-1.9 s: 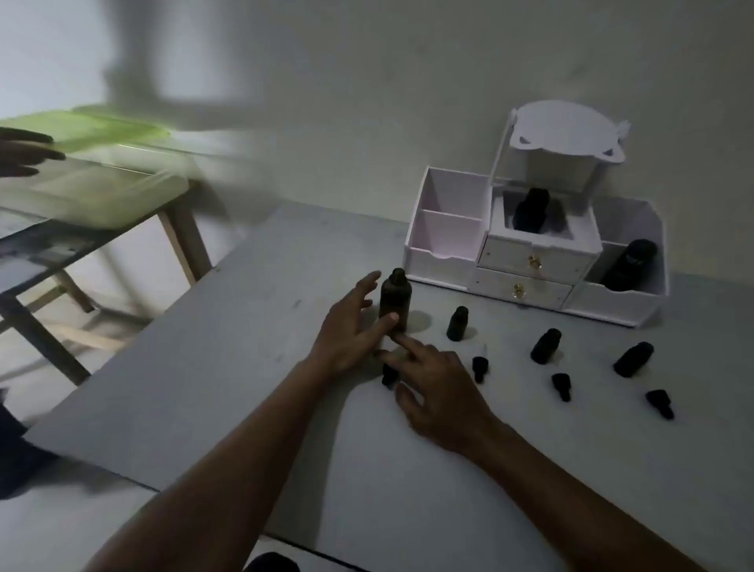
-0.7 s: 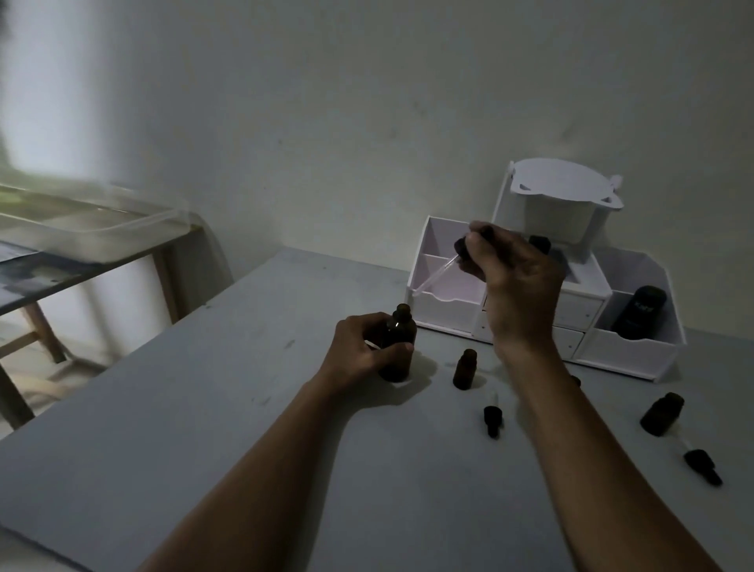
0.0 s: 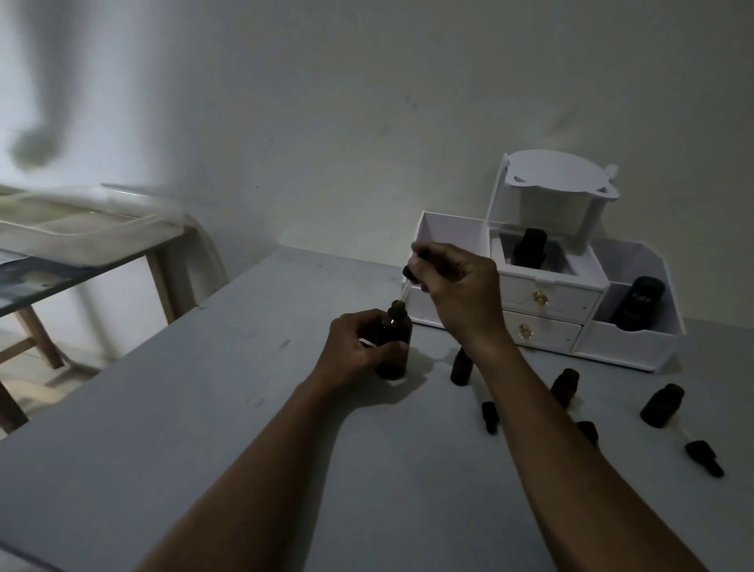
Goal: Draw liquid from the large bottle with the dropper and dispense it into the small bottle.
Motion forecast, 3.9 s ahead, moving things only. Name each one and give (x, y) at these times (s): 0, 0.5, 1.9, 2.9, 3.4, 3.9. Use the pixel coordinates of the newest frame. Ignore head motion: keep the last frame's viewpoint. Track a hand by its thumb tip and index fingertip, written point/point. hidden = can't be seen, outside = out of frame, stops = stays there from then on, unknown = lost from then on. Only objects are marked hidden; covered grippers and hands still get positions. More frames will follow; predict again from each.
large dropper with black cap: (413, 271) (399, 306) (462, 216) (507, 287) (492, 298) (487, 304)
left hand: (403, 339)/(403, 327) (402, 337)/(401, 332) (388, 304)/(368, 277) (474, 373)/(463, 339) stops
right hand: (416, 257)/(415, 242) (396, 289)/(395, 281) (468, 194)/(467, 190) (506, 269)/(505, 265) (490, 282)/(489, 281) (482, 288)/(483, 287)

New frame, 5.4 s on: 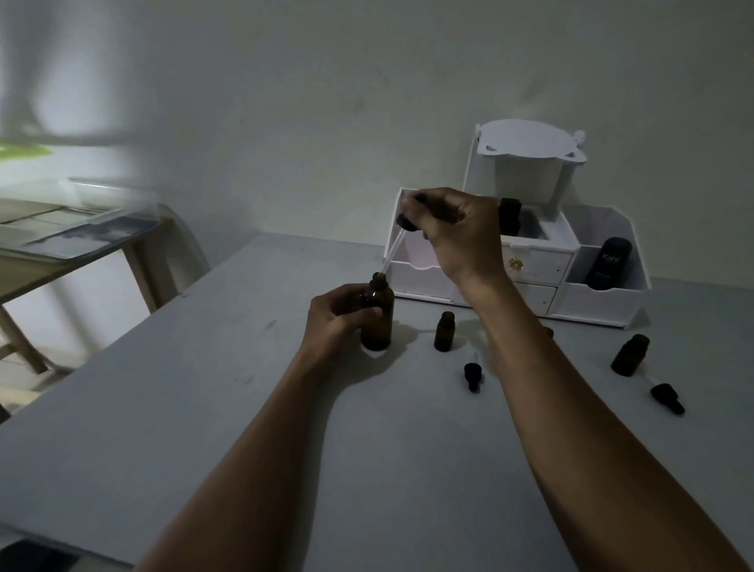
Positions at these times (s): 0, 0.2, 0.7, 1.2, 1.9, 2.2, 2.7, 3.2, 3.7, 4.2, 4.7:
large dropper with black cap: (408, 221) (395, 232) (378, 273) (378, 269) (458, 189) (495, 212) (479, 246) (472, 257) (470, 256) (489, 210) (424, 206)
left hand: (378, 315)/(379, 292) (378, 315)/(382, 292) (376, 310)/(379, 289) (376, 312)/(379, 289) (385, 274)/(384, 270) (462, 333)/(440, 298) (455, 341)/(444, 313) (450, 341)/(444, 314) (449, 339)/(442, 313) (428, 329)/(424, 315) (374, 315)/(369, 279)
right hand: (407, 202)/(405, 199) (393, 215)/(391, 212) (373, 257)/(372, 256) (374, 250)/(374, 252) (463, 165)/(460, 162) (497, 193)/(493, 190) (478, 229)/(477, 221) (469, 238)/(467, 242) (467, 236)/(465, 239) (493, 187)/(491, 187) (429, 186)/(426, 183)

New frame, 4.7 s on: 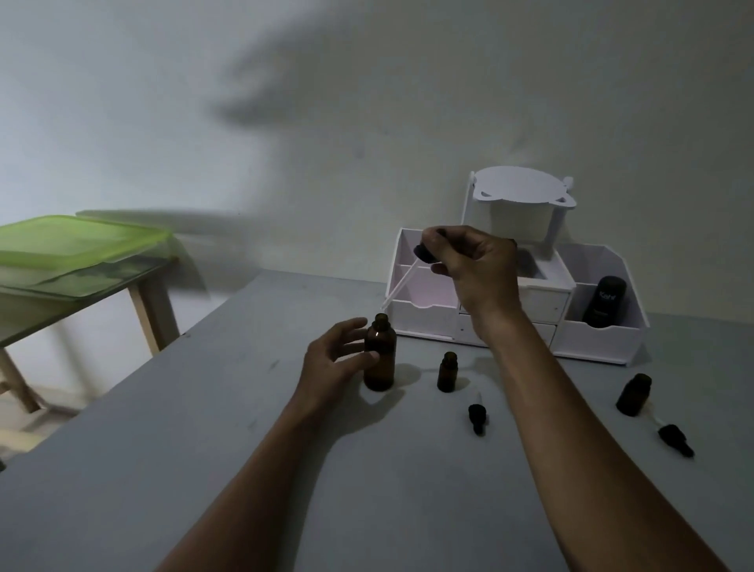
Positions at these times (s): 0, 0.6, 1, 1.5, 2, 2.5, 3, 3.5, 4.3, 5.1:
large dropper with black cap: (425, 252) (385, 297) (382, 318) (382, 318) (397, 269) (487, 254) (478, 290) (469, 301) (464, 301) (429, 250)
left hand: (377, 356)/(372, 320) (379, 356)/(377, 329) (380, 355)/(375, 328) (379, 356)/(376, 330) (377, 352)/(370, 319) (459, 375)/(447, 338) (452, 381)/(439, 348) (448, 378)/(443, 352) (448, 375)/(441, 346) (383, 351)/(370, 317)
right hand: (430, 234)/(427, 231) (381, 283)/(379, 279) (379, 302)/(377, 299) (377, 300)/(377, 301) (394, 252)/(395, 251) (489, 233)/(488, 229) (475, 273)/(473, 271) (466, 283)/(465, 288) (461, 286)/(460, 290) (432, 231)/(433, 227)

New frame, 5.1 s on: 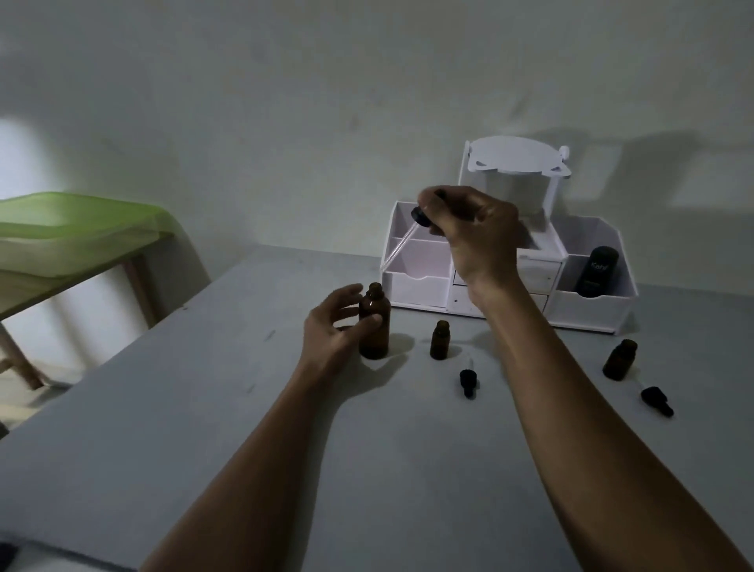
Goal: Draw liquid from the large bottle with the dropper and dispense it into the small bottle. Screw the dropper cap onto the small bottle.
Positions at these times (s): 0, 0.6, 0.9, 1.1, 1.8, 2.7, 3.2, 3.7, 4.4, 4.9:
large dropper with black cap: (422, 217) (391, 245) (375, 289) stops
small black dropper cap: (469, 381) (469, 381) (469, 381) (469, 381) (470, 384) (453, 297) (444, 317) stops
left hand: (377, 319)/(365, 286) (380, 324)/(380, 300) (380, 323)/(381, 301) (374, 304)/(360, 280) (439, 344)/(424, 308) (443, 347)/(437, 323) stops
right hand: (424, 197)/(426, 192) (389, 230)/(391, 216) (369, 275)/(371, 263) (381, 272)/(384, 253) (473, 386)/(450, 383) (452, 292)/(454, 282) (441, 313)/(446, 299) (448, 317)/(441, 297) (447, 318)/(441, 300) (443, 320)/(440, 304)

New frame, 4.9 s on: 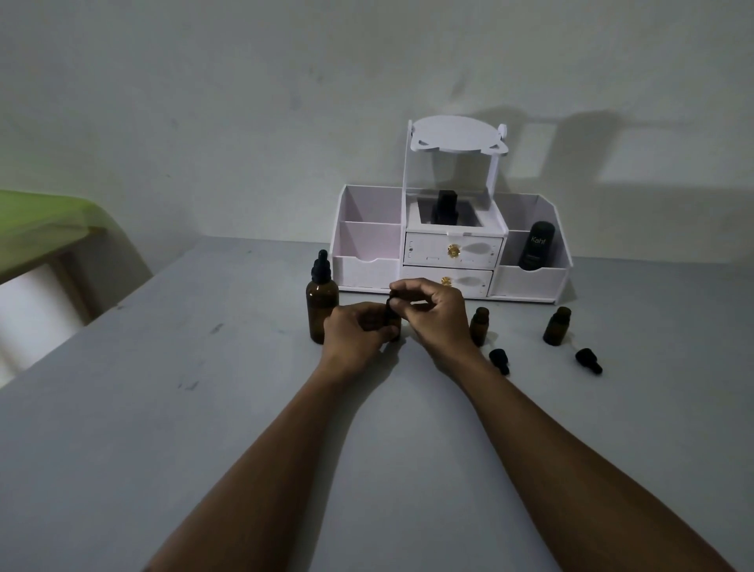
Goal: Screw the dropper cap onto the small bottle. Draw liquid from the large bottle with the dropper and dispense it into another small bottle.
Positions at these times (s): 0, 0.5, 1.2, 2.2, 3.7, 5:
large dropper with black cap: (322, 269) (322, 269) (322, 269) (323, 269) (509, 226) (516, 267)
left hand: (396, 329)/(392, 308) (397, 332)/(395, 311) (389, 336)/(375, 308) (333, 313)/(328, 285) (390, 290)/(385, 276) (492, 335)/(486, 315)
right hand: (394, 302)/(391, 287) (395, 302)/(393, 287) (395, 297)/(399, 274) (317, 257)/(320, 249) (514, 207)/(509, 207) (518, 250)/(519, 254)

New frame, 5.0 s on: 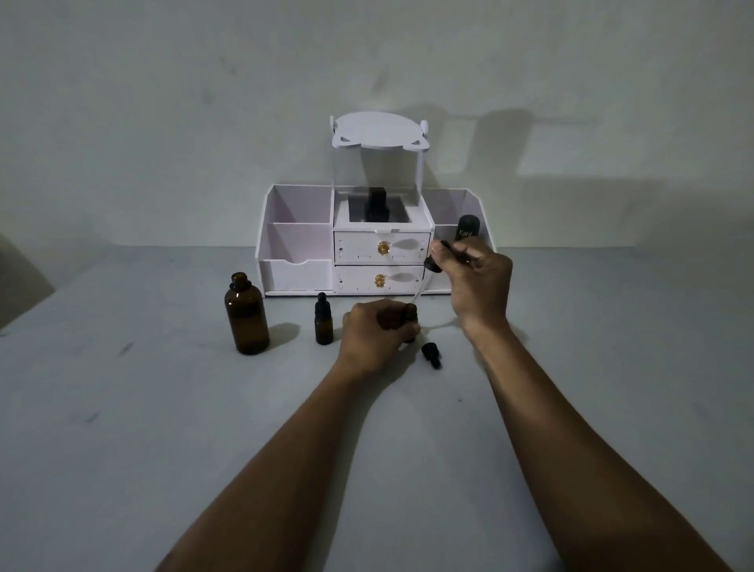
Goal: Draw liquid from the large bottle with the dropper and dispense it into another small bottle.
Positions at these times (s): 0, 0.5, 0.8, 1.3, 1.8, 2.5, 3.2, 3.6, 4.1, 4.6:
large dropper with black cap: (435, 262) (428, 255) (431, 230) (294, 183) (258, 217) (241, 273) (242, 275) (233, 234) (348, 173) (444, 234)
left hand: (419, 330)/(413, 311) (417, 325)/(409, 302) (400, 311)/(383, 279) (224, 285)/(199, 259) (248, 322)/(237, 288) (247, 316)/(240, 287) (248, 315)/(239, 287) (246, 317)/(238, 288) (231, 284)/(224, 275) (405, 328)/(382, 295)
right hand: (435, 246)/(436, 250) (428, 239)/(429, 240) (431, 213)/(432, 212) (295, 164)/(296, 159) (252, 198)/(254, 192) (229, 257)/(231, 258) (230, 256)/(233, 259) (220, 217)/(224, 216) (346, 152)/(347, 148) (444, 217)/(443, 215)

